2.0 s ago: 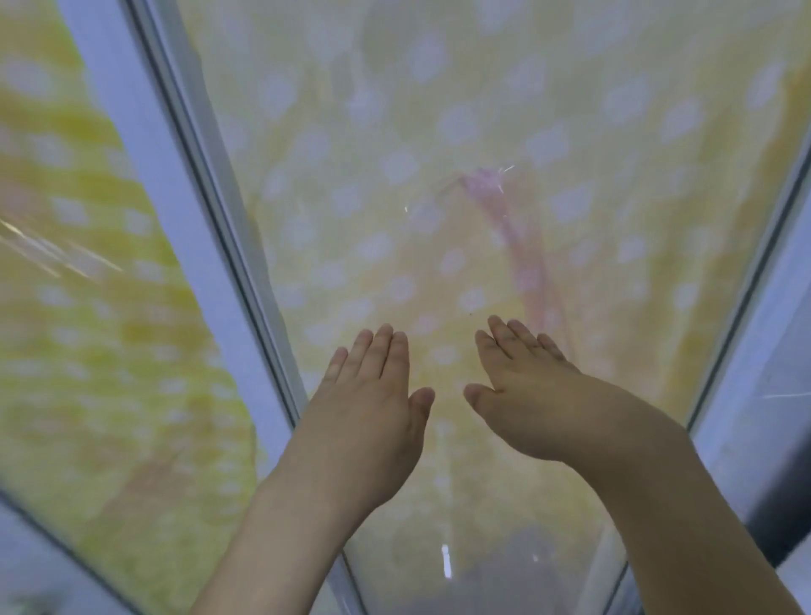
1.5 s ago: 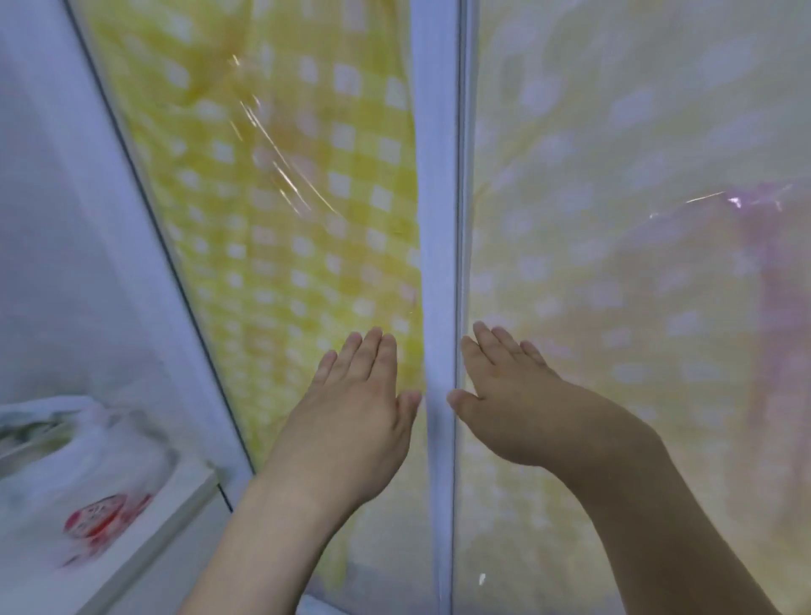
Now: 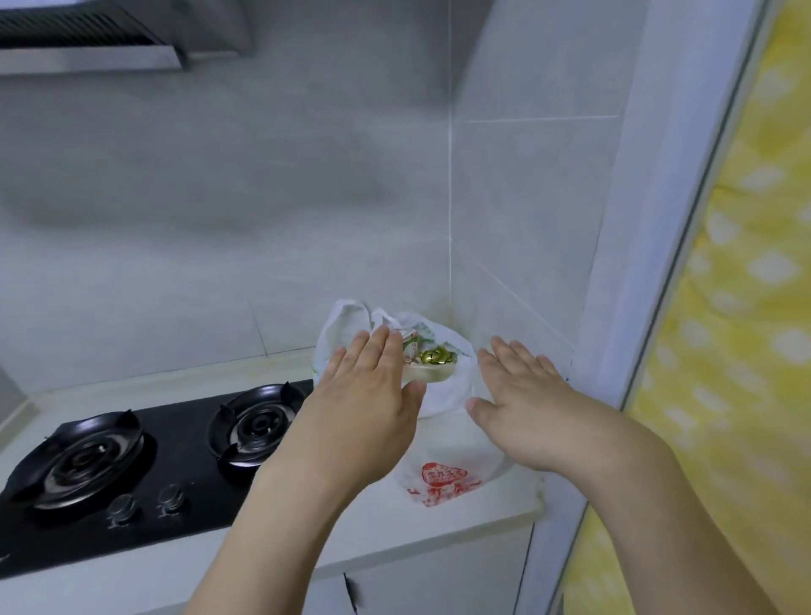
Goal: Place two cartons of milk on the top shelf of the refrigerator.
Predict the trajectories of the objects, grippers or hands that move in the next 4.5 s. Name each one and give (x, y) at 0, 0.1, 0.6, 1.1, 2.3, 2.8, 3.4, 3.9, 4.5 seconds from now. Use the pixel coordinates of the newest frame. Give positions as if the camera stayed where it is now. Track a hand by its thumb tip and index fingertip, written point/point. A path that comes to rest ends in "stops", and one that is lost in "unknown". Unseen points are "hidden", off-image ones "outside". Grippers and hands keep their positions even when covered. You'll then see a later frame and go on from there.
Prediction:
white and green milk carton: hidden hidden (389, 351) (389, 351) (390, 345) (393, 341) (352, 269) (294, 269) (206, 308)
white and green milk carton: hidden hidden hidden (372, 292) (406, 331) (407, 321) (393, 266) (342, 258) (250, 293)
left hand: (417, 369)/(396, 317) (408, 368)/(390, 320) (356, 318)/(346, 291) (368, 308)/(363, 287) (394, 350)/(388, 338) (395, 349)/(388, 341) (367, 278)/(353, 268) (299, 252)/(285, 253) (206, 279)/(171, 289)
right hand: (470, 388)/(480, 338) (456, 380)/(465, 337) (398, 324)/(408, 303) (397, 304)/(405, 291) (394, 339)/(418, 325) (398, 327)/(416, 322) (387, 267)/(401, 254) (337, 240)/(343, 234) (241, 266)/(244, 259)

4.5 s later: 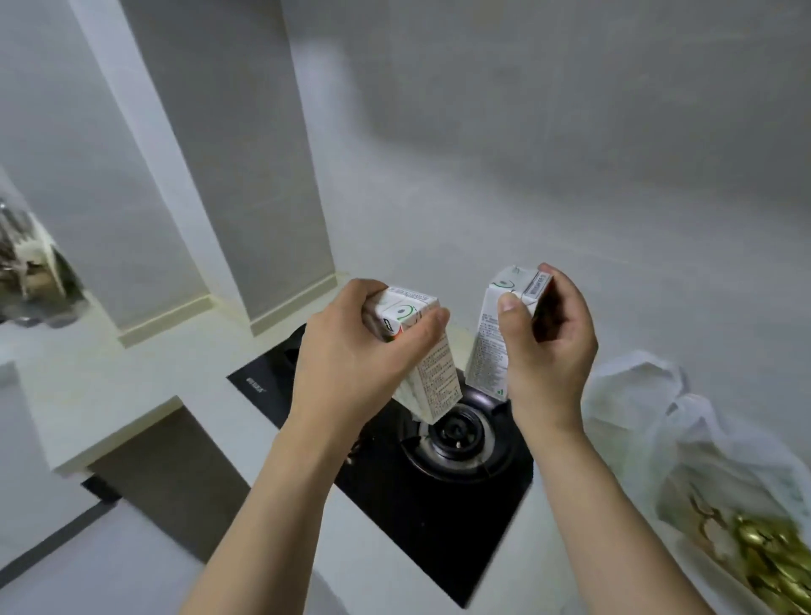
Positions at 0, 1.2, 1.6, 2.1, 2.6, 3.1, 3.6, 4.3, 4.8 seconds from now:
white and green milk carton: (417, 354) outside hidden hidden hidden hidden hidden hidden hidden
white and green milk carton: (504, 332) outside outside hidden hidden hidden hidden hidden hidden
left hand: (441, 306)/(398, 291) outside unknown
right hand: (509, 296)/(526, 273) outside unknown

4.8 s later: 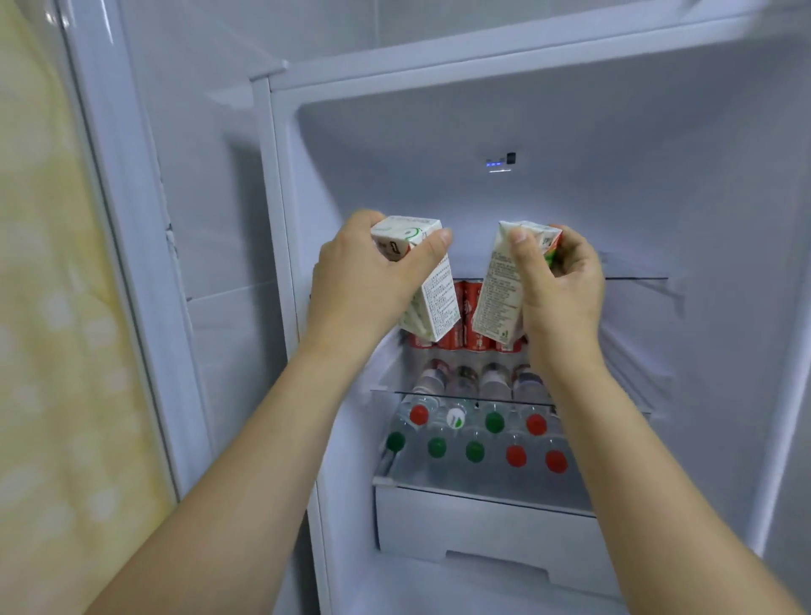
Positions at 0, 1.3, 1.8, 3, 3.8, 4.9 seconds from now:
white and green milk carton: (419, 278) (449, 235) (446, 238) (463, 237) stops
white and green milk carton: (513, 283) (500, 233) (504, 235) (497, 236) stops
left hand: (445, 229)/(400, 228) (463, 212)/(433, 212) (464, 242)/(436, 235) (475, 243)/(457, 234) (449, 227)/(434, 221) (431, 446)/(418, 401)
right hand: (516, 226)/(535, 229) (486, 207)/(520, 203) (487, 223)/(528, 229) (483, 250)/(514, 241) (504, 236)/(535, 211) (471, 460)/(493, 414)

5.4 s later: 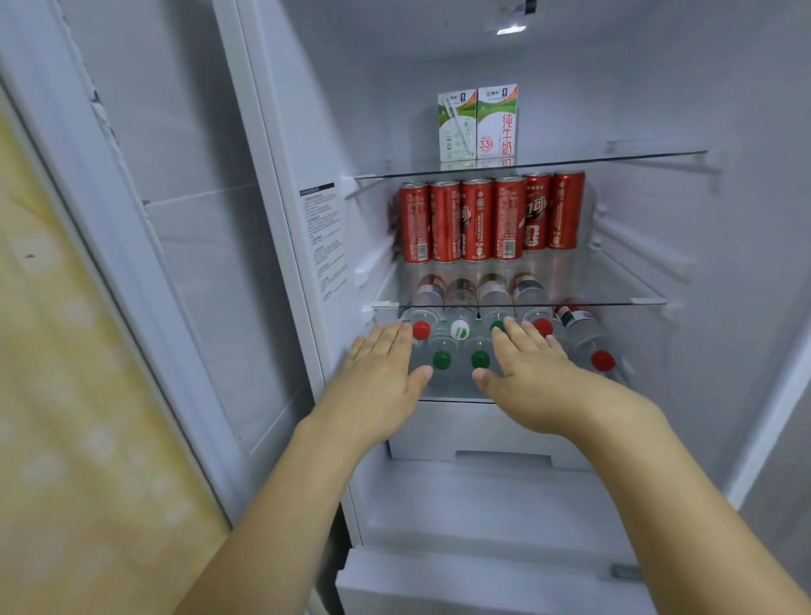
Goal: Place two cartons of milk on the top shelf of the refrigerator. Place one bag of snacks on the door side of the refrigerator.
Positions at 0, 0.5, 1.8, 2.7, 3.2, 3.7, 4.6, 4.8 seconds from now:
left hand: (425, 362)/(407, 316) (339, 421)/(308, 368) unknown
right hand: (475, 363)/(493, 321) (398, 424)/(401, 369) outside unknown

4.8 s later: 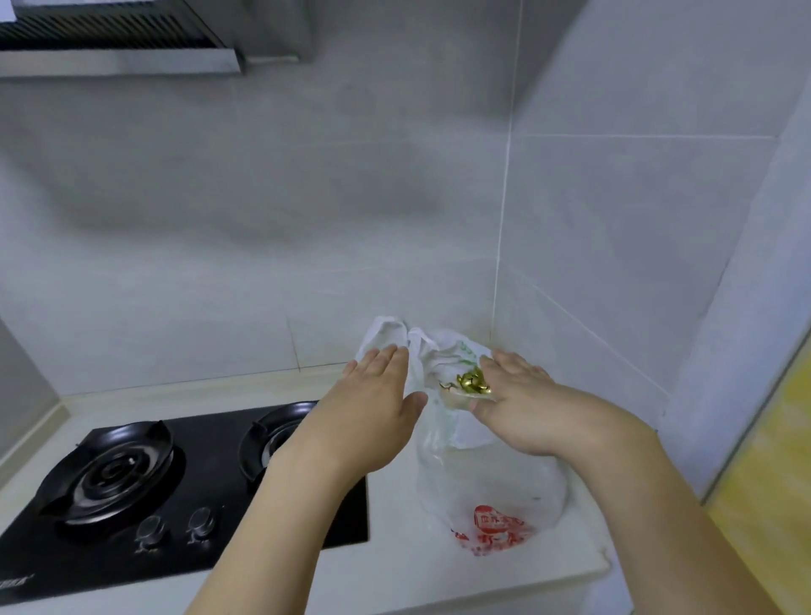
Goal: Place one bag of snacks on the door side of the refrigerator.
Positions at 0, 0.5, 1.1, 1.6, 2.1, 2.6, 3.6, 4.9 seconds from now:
cream and brown coconut snack bag: (449, 387) (449, 387) (449, 387) (449, 387) (456, 387) (450, 363) (327, 309) outside
small gold foil snack packet: hidden hidden hidden hidden (483, 381) (472, 380) (365, 331) (45, 523)
left hand: (422, 383)/(406, 335) (402, 344)/(395, 310) (440, 320)/(431, 299) (453, 353)/(446, 351) (449, 384)/(444, 387) (437, 361)/(437, 368) (289, 316)/(301, 319) outside
right hand: (468, 391)/(479, 347) (445, 351)/(457, 324) (479, 326)/(481, 316) (482, 368)/(485, 374) (468, 391)/(476, 392) (475, 376)/(478, 383) (372, 314)/(384, 323) (28, 493)/(78, 483)

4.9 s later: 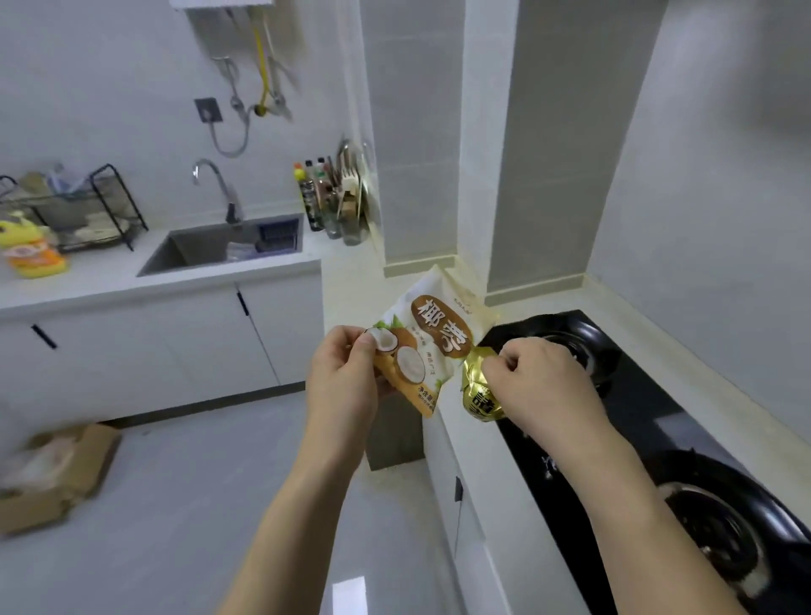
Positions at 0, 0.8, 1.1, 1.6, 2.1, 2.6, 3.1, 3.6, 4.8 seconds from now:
cream and brown coconut snack bag: (424, 340) (141, 353) (16, 379) outside hidden hidden hidden hidden hidden
small gold foil snack packet: (483, 385) (202, 375) (107, 384) outside hidden hidden hidden hidden outside
left hand: (364, 331)/(381, 345) (49, 370)/(73, 378) outside unknown
right hand: (495, 355)/(518, 383) (206, 337)/(219, 362) (104, 349)/(123, 372) outside unknown

